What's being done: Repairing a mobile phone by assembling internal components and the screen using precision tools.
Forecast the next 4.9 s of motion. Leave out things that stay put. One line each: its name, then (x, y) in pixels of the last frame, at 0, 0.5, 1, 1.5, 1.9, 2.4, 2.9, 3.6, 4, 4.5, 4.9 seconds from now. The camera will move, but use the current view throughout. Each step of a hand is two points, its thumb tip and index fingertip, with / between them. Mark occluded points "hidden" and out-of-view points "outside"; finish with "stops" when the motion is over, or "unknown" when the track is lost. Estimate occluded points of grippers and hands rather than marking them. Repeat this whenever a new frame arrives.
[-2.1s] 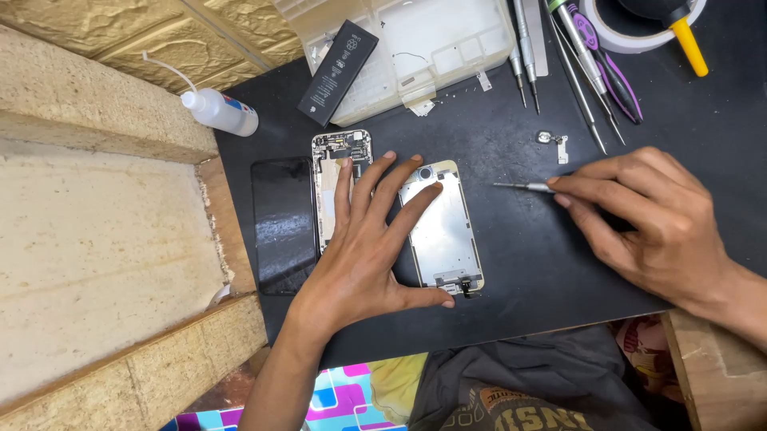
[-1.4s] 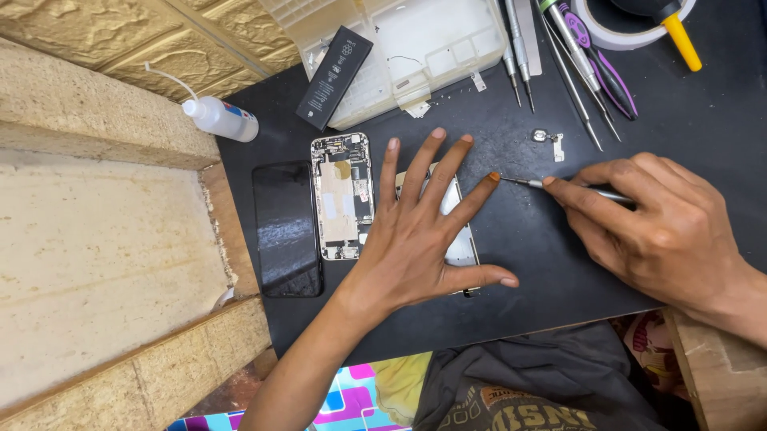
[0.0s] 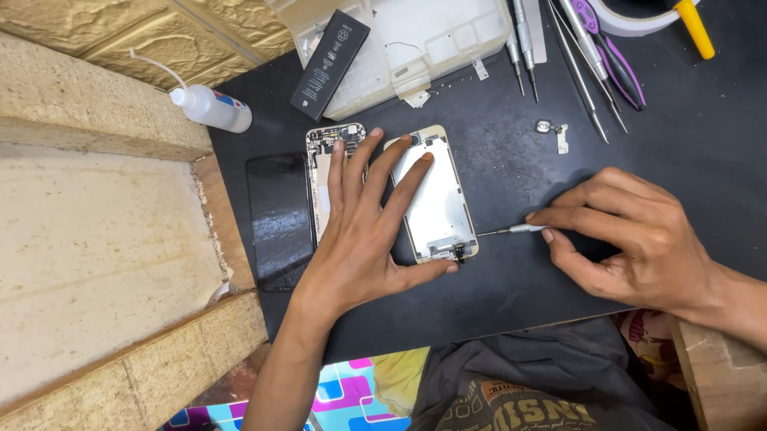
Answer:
red-capped silver precision screwdriver: (527, 227) (524, 229) (524, 229) (524, 228) (528, 226) (538, 222) (541, 220) (542, 220) (544, 200) (574, 196) (562, 199)
left hand: (459, 265)/(429, 158) (462, 271)/(424, 156) (464, 274)/(424, 157) (465, 277)/(423, 157) stops
right hand: (555, 237)/(537, 223) (554, 238)/(536, 224) (554, 237)/(536, 224) (551, 236)/(531, 223) (548, 241)/(533, 222) (548, 235)/(539, 220) (547, 235)/(540, 218) (545, 235)/(540, 216) (564, 214)/(561, 202) (579, 212)/(536, 181) (553, 223)/(510, 172)

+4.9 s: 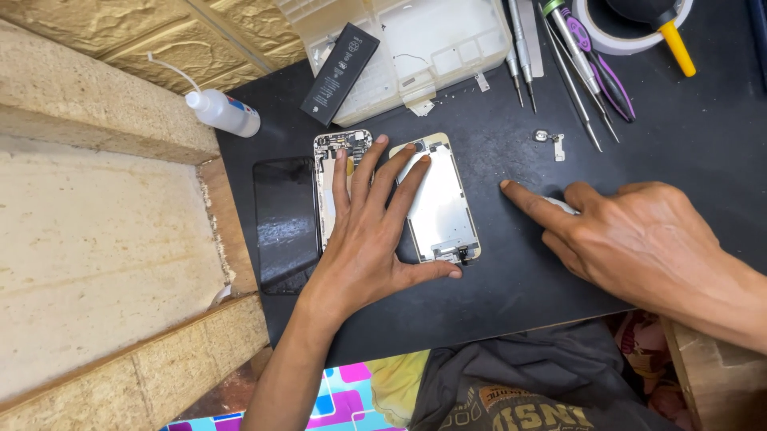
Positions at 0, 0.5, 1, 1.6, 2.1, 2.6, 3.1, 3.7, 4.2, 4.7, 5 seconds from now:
red-capped silver precision screwdriver: (561, 206) hidden hidden (529, 198) (549, 200) (540, 192) (578, 182) (588, 187) (547, 260) (549, 208) (655, 245)
white-framed phone screen assembly: (437, 201) (436, 202) (438, 203) (436, 203) (437, 208) (453, 252) (463, 254) (489, 279) (480, 275) (475, 266) (474, 263)
silver metal screen backplate: (439, 201) (437, 202) (438, 203) (436, 203) (437, 208) (453, 252) (466, 254) (489, 279) (480, 275) (475, 266) (474, 265)
small metal earpiece bracket: hidden hidden hidden hidden hidden hidden hidden hidden (446, 229) (459, 211) (460, 211)
black front camera flex cable: (460, 254) (459, 254) (460, 253) (458, 254) (458, 260) (455, 309) (457, 317) (442, 271) (432, 239) (443, 216) (444, 216)
left hand: (466, 281)/(426, 160) (464, 281)/(424, 162) (462, 284)/(425, 162) (462, 281)/(424, 164) (461, 286)/(420, 159) (440, 321)/(458, 195) (489, 309)/(441, 216) (419, 266)/(468, 212) (501, 338)/(431, 269) (506, 331)/(437, 240) (506, 329)/(443, 242)
right hand: (552, 229)/(512, 180) (565, 233)/(523, 185) (558, 228)/(522, 174) (565, 222)/(524, 163) (570, 211)/(534, 176) (555, 208)/(541, 192) (587, 194)/(571, 173) (588, 199)/(570, 184) (553, 277)/(537, 274) (592, 239)/(535, 195) (634, 267)/(629, 252)

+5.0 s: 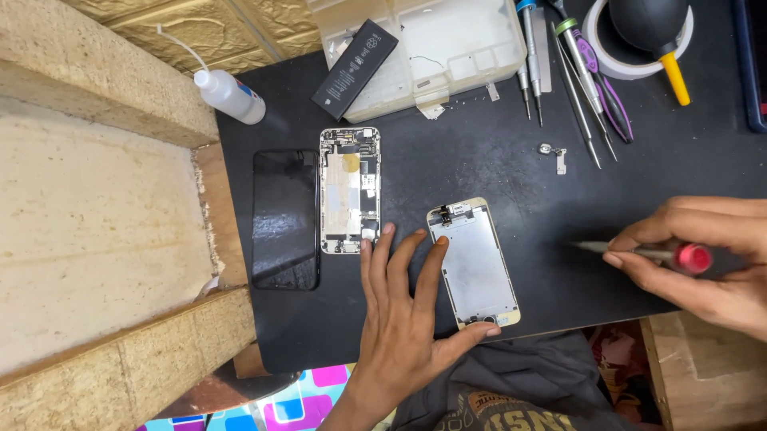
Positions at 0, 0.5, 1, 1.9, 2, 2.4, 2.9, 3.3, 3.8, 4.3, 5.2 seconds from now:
red-capped silver precision screwdriver: (647, 253) (562, 206) (515, 195) (488, 192) (488, 196) (493, 192) (501, 185) (504, 185) (527, 152) (513, 157) (501, 161)
left hand: (502, 330)/(443, 241) (496, 318)/(443, 241) (495, 317)/(443, 245) (498, 312)/(446, 236) (501, 310)/(449, 236) (500, 310)/(451, 234) (501, 311)/(450, 234) (500, 310)/(448, 235) (501, 311)/(447, 237) (498, 312)/(446, 239) (497, 316)/(446, 242)
right hand: (626, 273)/(622, 259) (556, 229)/(615, 144) (505, 215)/(544, 178) (493, 209)/(493, 171) (485, 207)/(493, 187) (484, 211)/(502, 177) (506, 198)/(511, 157) (506, 202)/(526, 160) (504, 183)/(570, 105) (488, 174)/(482, 155) (480, 194)/(542, 111)

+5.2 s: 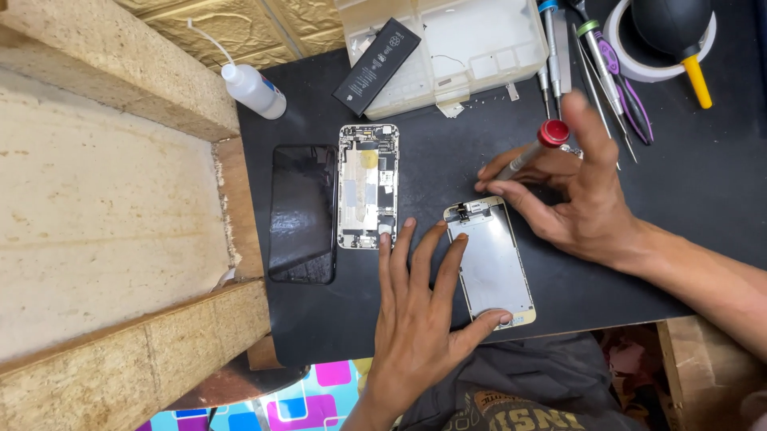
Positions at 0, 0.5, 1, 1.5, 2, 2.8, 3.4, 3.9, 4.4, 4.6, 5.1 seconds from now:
red-capped silver precision screwdriver: (524, 158) (500, 183) (489, 186) (492, 188) (496, 183) (481, 142) (496, 133) (493, 203) (500, 158) (476, 143) (501, 198)
small metal earpiece bracket: (478, 208) hidden hidden hidden (450, 150) stops
right hand: (499, 192)/(571, 107) (490, 206)/(517, 163) (484, 209)/(504, 164) (485, 220)/(499, 168) (498, 199)/(514, 160) (486, 162)/(489, 116) (494, 152)/(513, 106) (506, 213)/(491, 199) (503, 169)/(494, 161) (482, 154)/(474, 145) (511, 209)/(494, 193)

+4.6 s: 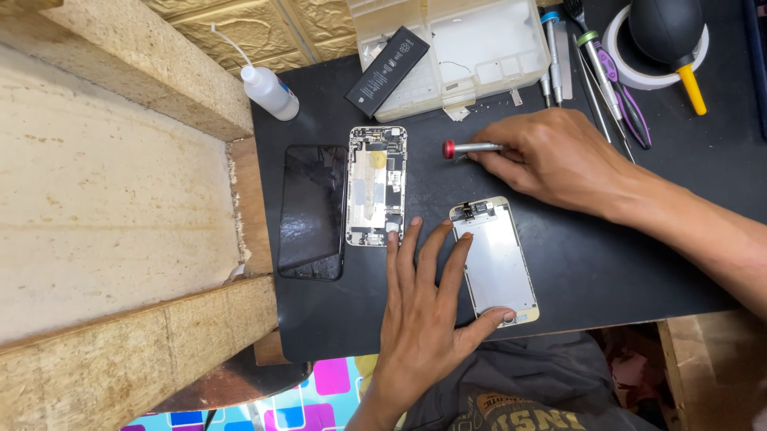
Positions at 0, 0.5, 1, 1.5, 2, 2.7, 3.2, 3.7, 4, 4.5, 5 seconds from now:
red-capped silver precision screwdriver: (482, 147) (503, 197) (507, 206) (525, 208) (517, 214) (508, 214) (511, 139) (502, 198) (496, 204) (497, 203) (547, 191)
tiny earpiece speaker: (481, 208) hidden hidden hidden hidden hidden (483, 149) (480, 137) stops
left hand: (516, 312)/(467, 237) (514, 311)/(466, 238) (490, 281)/(455, 223) (482, 228)/(473, 190) (470, 219)/(469, 209) (468, 219)/(466, 206) (470, 219)/(468, 202) (467, 219)/(466, 199) (465, 219)/(463, 203) (464, 216)/(463, 197) (478, 216)/(478, 198)
right hand: (488, 158)/(480, 150) (515, 210)/(499, 195) (513, 210)/(495, 202) (512, 215)/(501, 200) (500, 218)/(484, 204) (496, 220)/(487, 206) (495, 152)/(497, 140) (510, 200)/(495, 189) (503, 212)/(488, 198) (499, 212)/(487, 201) (533, 201)/(529, 182)

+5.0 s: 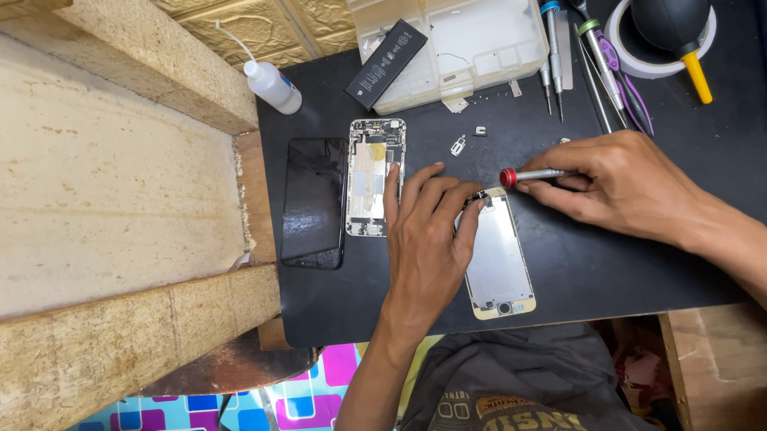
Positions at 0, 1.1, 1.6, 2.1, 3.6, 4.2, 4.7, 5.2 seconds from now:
red-capped silver precision screwdriver: (538, 175) (654, 140) (725, 106) (626, 130) stops
silver metal screen backplate: (496, 256) (496, 256) (496, 256) (496, 256) (503, 250) (515, 249) (558, 253) (599, 196)
black front camera flex cable: (478, 198) (450, 128) stops
left hand: (480, 206)/(480, 189) (441, 168)/(434, 134) (470, 251)/(459, 226) (469, 259)/(459, 235) (481, 263)/(464, 231) stops
right hand: (537, 192)/(533, 174) (608, 162)/(601, 144) (718, 144)/(712, 129) (612, 169)/(613, 154) (521, 225)/(506, 191) (540, 222)/(530, 196) (581, 225)/(571, 201) (648, 151)/(633, 107)

